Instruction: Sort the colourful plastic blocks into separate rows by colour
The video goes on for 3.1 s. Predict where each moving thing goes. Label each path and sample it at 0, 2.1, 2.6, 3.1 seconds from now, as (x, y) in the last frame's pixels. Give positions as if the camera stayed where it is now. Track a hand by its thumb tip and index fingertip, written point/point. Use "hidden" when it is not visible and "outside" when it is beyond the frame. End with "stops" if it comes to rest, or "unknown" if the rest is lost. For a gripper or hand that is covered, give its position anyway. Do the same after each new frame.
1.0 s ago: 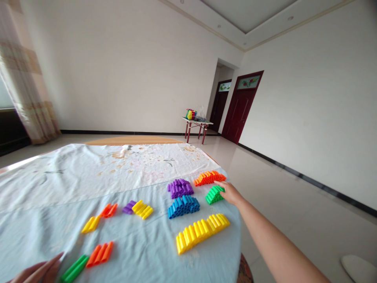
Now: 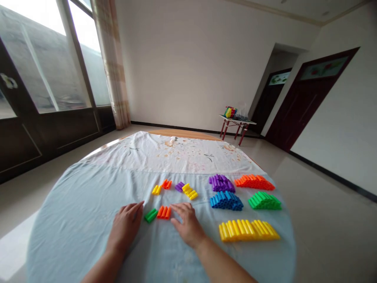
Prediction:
orange four-tube block: (164, 212) (249, 173) (247, 175) hidden
right hand: (172, 221)/(168, 206) (254, 177)/(244, 168) (255, 178)/(243, 169) (227, 173)/(218, 165)

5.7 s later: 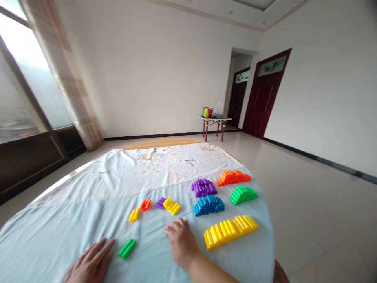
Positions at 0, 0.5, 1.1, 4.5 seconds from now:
yellow tube block: (175, 208) (175, 208) (171, 212) (233, 226)
right hand: (170, 239)/(160, 233) (174, 237)/(161, 232) (172, 219)/(169, 209) (224, 225)/(215, 212)

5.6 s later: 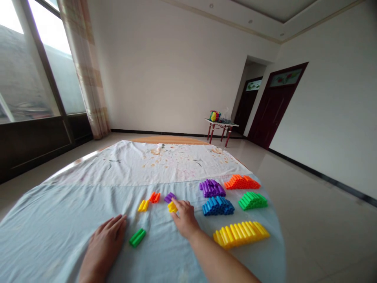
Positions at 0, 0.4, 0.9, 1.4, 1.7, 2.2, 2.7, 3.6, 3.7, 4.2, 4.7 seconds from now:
yellow tube block: (173, 207) (178, 243) (182, 250) (187, 260) (188, 263) (257, 216) (257, 222) hidden hidden hidden hidden
left hand: (124, 224)/(126, 218) (125, 223)/(128, 218) (163, 242)/(167, 230) (168, 256)/(170, 257) (167, 254)/(167, 249) (159, 253)/(161, 245) (158, 253)/(160, 245) (163, 253)/(167, 247) (163, 254)/(167, 248) (131, 241)/(134, 230) (130, 242)/(135, 233)
right hand: (174, 214)/(172, 200) (184, 244)/(178, 232) (192, 254)/(175, 237) (185, 280)/(181, 242) (192, 272)/(180, 245) (261, 223)/(250, 203) (266, 231)/(249, 210) (183, 246)/(169, 239) (183, 249)/(169, 243) (175, 222)/(169, 209) (173, 199)/(168, 193)

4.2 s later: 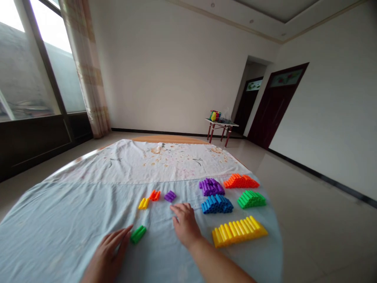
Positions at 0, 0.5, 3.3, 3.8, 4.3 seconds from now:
purple tube block: (170, 197) (170, 193) (209, 184) hidden hidden
right hand: (175, 219)/(169, 207) (173, 197)/(168, 191) (216, 188)/(205, 180) (180, 216)/(168, 207) (178, 235)/(165, 231)

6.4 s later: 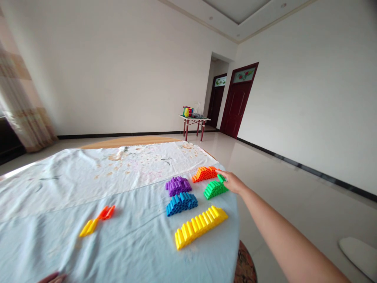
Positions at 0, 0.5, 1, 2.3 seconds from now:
small orange tube block: (107, 213) (107, 213) (107, 213) (109, 223)
right hand: (225, 183)/(213, 172) (226, 186)/(216, 177) (213, 180)/(201, 173) (110, 228)/(102, 218)

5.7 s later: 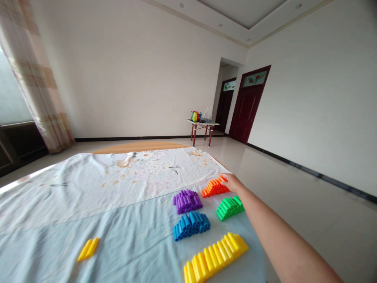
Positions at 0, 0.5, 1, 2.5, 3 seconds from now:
yellow tube block: (88, 249) (88, 249) (88, 249) hidden (120, 278)
right hand: (223, 182)/(217, 174) (206, 180)/(198, 175) (134, 277)/(119, 269) (85, 270)/(83, 271) outside/(114, 258)

